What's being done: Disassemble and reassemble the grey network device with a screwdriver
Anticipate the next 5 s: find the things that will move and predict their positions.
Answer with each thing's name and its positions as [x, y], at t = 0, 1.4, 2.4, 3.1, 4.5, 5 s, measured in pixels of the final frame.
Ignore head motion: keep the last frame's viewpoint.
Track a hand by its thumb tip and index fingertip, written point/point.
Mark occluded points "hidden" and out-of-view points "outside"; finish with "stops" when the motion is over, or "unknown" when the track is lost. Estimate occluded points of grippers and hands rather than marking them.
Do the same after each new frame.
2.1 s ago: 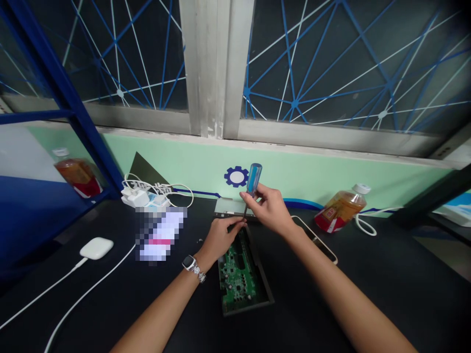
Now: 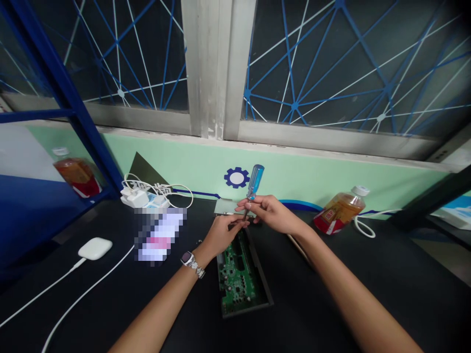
blue-handled screwdriver: [252, 191] [249, 188] [251, 189] [254, 193] [285, 195] [298, 228]
left hand: [246, 222]/[252, 222] [244, 223]/[248, 220] [244, 222]/[247, 220] [250, 222]/[253, 222] [232, 227]/[235, 223] [235, 241]/[237, 237]
right hand: [246, 207]/[239, 209] [244, 212]/[246, 211] [244, 211]/[246, 210] [241, 212]/[244, 213] [266, 206]/[262, 211] [279, 230]/[281, 229]

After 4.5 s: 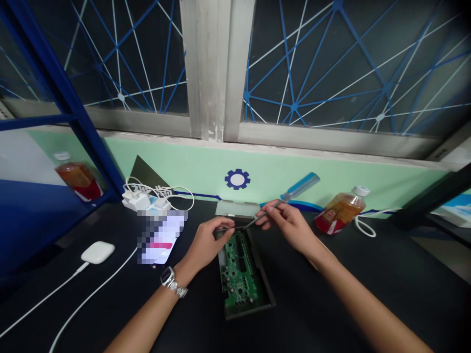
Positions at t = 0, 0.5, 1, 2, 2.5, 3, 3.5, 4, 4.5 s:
blue-handled screwdriver: [286, 198] [299, 230] [294, 232] [298, 232] [297, 233] [296, 234] [299, 232] stops
small screw: hidden [240, 241] [243, 243] [241, 245] [241, 246] [240, 245] [223, 235] [202, 241] [202, 243]
left hand: [233, 230]/[236, 226] [236, 244]/[239, 240] [240, 247]/[241, 248] [238, 247]/[240, 249] [238, 248]/[240, 250] [237, 247]/[239, 247] [221, 236]/[222, 239] [200, 238]/[202, 241] [204, 232]/[209, 234]
right hand: [267, 209]/[263, 214] [279, 233]/[282, 231] [278, 234]/[281, 232] [277, 235]/[280, 235] [277, 236]/[280, 236] [277, 237]/[279, 236] [281, 233]/[284, 233] [276, 235]/[279, 235] [278, 232]/[278, 232]

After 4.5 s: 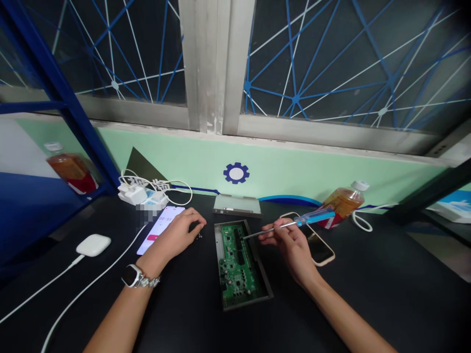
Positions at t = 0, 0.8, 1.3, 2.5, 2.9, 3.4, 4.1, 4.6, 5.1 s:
blue-handled screwdriver: [296, 223] [235, 187] [237, 187] [237, 187] [237, 188] [238, 189] stops
grey metal device casing: [243, 264] [250, 270] stops
left hand: [202, 225]/[207, 227] [224, 227]/[232, 228] [224, 228]/[231, 229] [232, 225]/[237, 221] [225, 228]/[234, 231] [232, 226]/[239, 217] [229, 227]/[236, 219] [227, 227]/[234, 230] [239, 223]/[246, 216]
right hand: [277, 224]/[277, 225] [226, 200]/[231, 213] [226, 200]/[230, 213] [227, 194]/[243, 200] [229, 195]/[239, 200] [234, 194]/[229, 196] [231, 194]/[243, 199] [233, 196]/[241, 199] [239, 195]/[235, 198]

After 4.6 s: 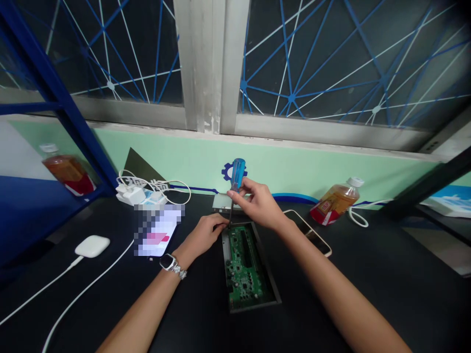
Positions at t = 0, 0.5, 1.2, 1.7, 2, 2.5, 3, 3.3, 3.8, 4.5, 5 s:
blue-handled screwdriver: [235, 186] [239, 185] [235, 186] [234, 185] [235, 185] [236, 187] [236, 188] [234, 190] [237, 188] [237, 186] [250, 184]
left hand: [225, 225]/[232, 228] [237, 221]/[244, 213] [234, 218]/[234, 217] [237, 219]/[238, 218] [232, 219]/[234, 216] [237, 219]/[240, 216] [233, 220]/[236, 217] [235, 221]/[238, 220] [233, 220]/[236, 218] [231, 219]/[234, 218] [225, 216]/[229, 216]
right hand: [230, 194]/[239, 197] [237, 193]/[232, 196] [229, 204]/[233, 204] [231, 205]/[232, 204] [233, 206]/[231, 206] [229, 208]/[231, 209] [229, 212]/[227, 209] [227, 212]/[226, 210] [232, 210]/[230, 209] [233, 210]/[231, 209] [237, 205]/[235, 211]

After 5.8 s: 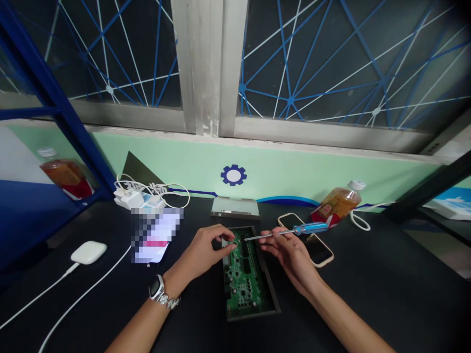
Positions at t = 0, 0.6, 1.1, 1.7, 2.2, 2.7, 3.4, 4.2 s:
blue-handled screwdriver: [291, 231] [292, 234] [294, 231] [292, 233] [290, 235] [285, 239] stops
small screw: [236, 244] [240, 243] [242, 243] [241, 244] [242, 243] [246, 243] [200, 241] [202, 241]
left hand: [235, 245]/[236, 243] [237, 244]/[239, 245] [241, 244]/[242, 246] [238, 245]/[239, 247] [238, 246]/[241, 247] [241, 245]/[244, 246] [194, 241]/[197, 242] [200, 241]/[205, 240]
right hand: [278, 232]/[275, 233] [277, 233]/[275, 235] [278, 232]/[276, 236] [277, 232]/[275, 236] [275, 232]/[275, 238] [276, 233]/[274, 246] [275, 235]/[275, 250] [270, 240]/[272, 257]

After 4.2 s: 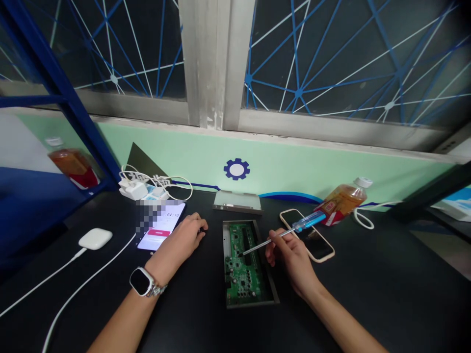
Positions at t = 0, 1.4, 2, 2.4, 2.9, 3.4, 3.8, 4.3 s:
blue-handled screwdriver: [290, 230] [277, 249] stops
green circuit board: [243, 262] [243, 262] [241, 263] [241, 266] [229, 261] [245, 247] [236, 234] [236, 232]
left hand: [202, 232]/[207, 231] [238, 221]/[242, 223] [227, 217]/[231, 221] [226, 218]/[230, 222] [220, 203]/[225, 211] [233, 221]/[239, 218] [221, 212]/[224, 207] [227, 213]/[222, 186]
right hand: [271, 233]/[272, 249] [273, 247]/[283, 257] [243, 251]/[252, 254] [245, 252]/[249, 257] [234, 245]/[240, 256] [248, 239]/[245, 244] [256, 228]/[248, 225] [245, 236]/[239, 225]

